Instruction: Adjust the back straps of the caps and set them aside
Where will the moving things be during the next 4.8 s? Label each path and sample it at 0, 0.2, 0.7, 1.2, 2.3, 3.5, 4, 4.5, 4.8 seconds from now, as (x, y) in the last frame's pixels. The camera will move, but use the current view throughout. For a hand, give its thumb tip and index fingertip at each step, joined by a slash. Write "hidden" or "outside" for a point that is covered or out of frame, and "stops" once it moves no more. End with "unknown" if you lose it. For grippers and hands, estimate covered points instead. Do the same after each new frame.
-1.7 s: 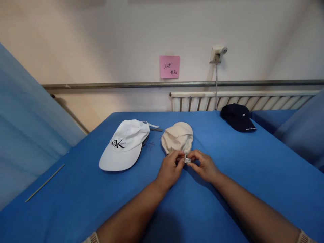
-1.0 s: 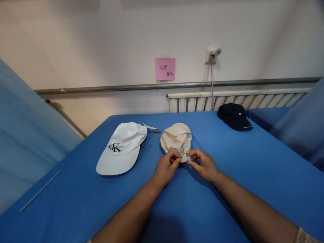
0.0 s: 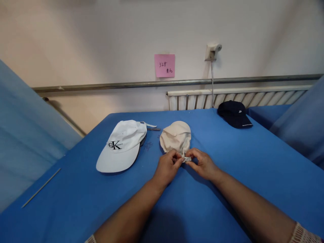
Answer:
left hand: (182, 159)/(181, 160) (181, 158)/(181, 157) (180, 160)/(181, 162) (181, 159)/(182, 159) (182, 160)/(181, 161) (173, 153)/(172, 153) (171, 154)/(168, 151) (179, 156)/(176, 153) (175, 153)/(173, 151)
right hand: (188, 162)/(186, 158) (188, 160)/(187, 156) (188, 162)/(186, 158) (188, 162)/(187, 158) (187, 163)/(185, 159) (183, 152)/(184, 151) (180, 151)/(184, 150) (184, 149)/(185, 148) (181, 156)/(181, 149)

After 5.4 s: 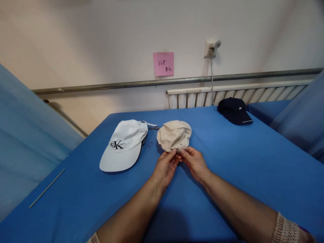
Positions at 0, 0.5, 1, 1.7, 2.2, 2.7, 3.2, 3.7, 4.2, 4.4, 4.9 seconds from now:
left hand: (177, 150)/(176, 150) (178, 150)/(176, 148) (179, 150)/(177, 147) (179, 150)/(177, 148) (179, 151)/(177, 149) (178, 152)/(175, 150) (178, 152)/(174, 146) (182, 159)/(181, 149) (175, 151)/(176, 147) (175, 149)/(174, 148) (174, 147)/(173, 152)
right hand: (181, 151)/(179, 151) (179, 155)/(179, 151) (178, 153)/(179, 152) (178, 153)/(179, 152) (179, 153)/(180, 154) (184, 149)/(185, 149) (187, 146)/(188, 150) (186, 148)/(186, 150) (180, 154)/(180, 146) (180, 151)/(180, 147) (181, 154)/(180, 150)

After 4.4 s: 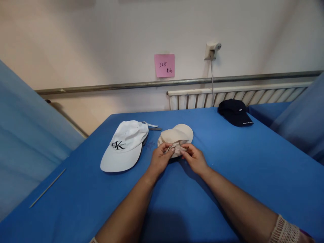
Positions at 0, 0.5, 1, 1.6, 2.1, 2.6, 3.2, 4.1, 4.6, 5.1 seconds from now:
left hand: (176, 149)/(174, 148) (174, 147)/(174, 153) (181, 155)/(179, 155) (180, 156)/(183, 150) (176, 154)/(179, 154) (178, 156)/(180, 156) (181, 159)/(179, 159) (177, 162)/(173, 161) (175, 162)/(176, 162) (179, 159)/(174, 162)
right hand: (181, 152)/(181, 148) (182, 155)/(180, 150) (183, 152)/(183, 155) (184, 152)/(185, 157) (182, 155)/(182, 154) (185, 154)/(182, 155) (187, 156)/(182, 157) (184, 159)/(178, 161) stops

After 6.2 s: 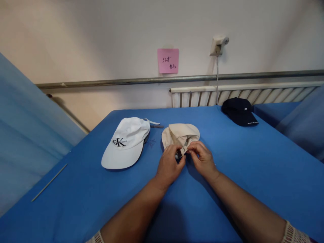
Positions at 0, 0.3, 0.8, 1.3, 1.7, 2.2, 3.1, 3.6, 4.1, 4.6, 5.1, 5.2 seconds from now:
left hand: (184, 157)/(183, 151) (182, 159)/(182, 153) (184, 159)/(184, 152) (182, 156)/(184, 155) (184, 154)/(183, 156) (182, 153)/(179, 157) (185, 155)/(181, 150) (181, 151)/(177, 151) (182, 153)/(180, 153) (185, 155)/(183, 155) (184, 154)/(181, 154) (185, 153)/(181, 153)
right hand: (191, 151)/(188, 150) (191, 152)/(186, 151) (192, 151)/(187, 151) (191, 151)/(187, 151) (189, 152)/(186, 151) (187, 155)/(183, 155) (186, 153)/(186, 154) (187, 154)/(185, 157) (185, 155)/(186, 157) (186, 153)/(189, 157) stops

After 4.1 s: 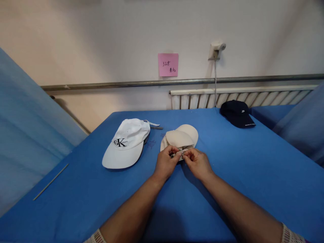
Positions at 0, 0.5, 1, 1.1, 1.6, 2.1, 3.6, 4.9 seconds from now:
beige baseball cap: (179, 140) (179, 140) (179, 140) (179, 140) (179, 140) (180, 140) (184, 143) (185, 145)
left hand: (181, 153)/(179, 153) (183, 156)/(182, 156) (183, 154)/(180, 154) (184, 154)/(180, 154) (182, 153)/(179, 152) (181, 153)/(180, 151) (188, 172)/(193, 170) (174, 146)/(170, 137)
right hand: (184, 155)/(184, 158) (185, 154)/(188, 157) (184, 156)/(187, 159) (186, 156)/(189, 159) (187, 152)/(188, 154) (190, 154)/(188, 154) (204, 148)/(201, 148) (193, 148)/(196, 152)

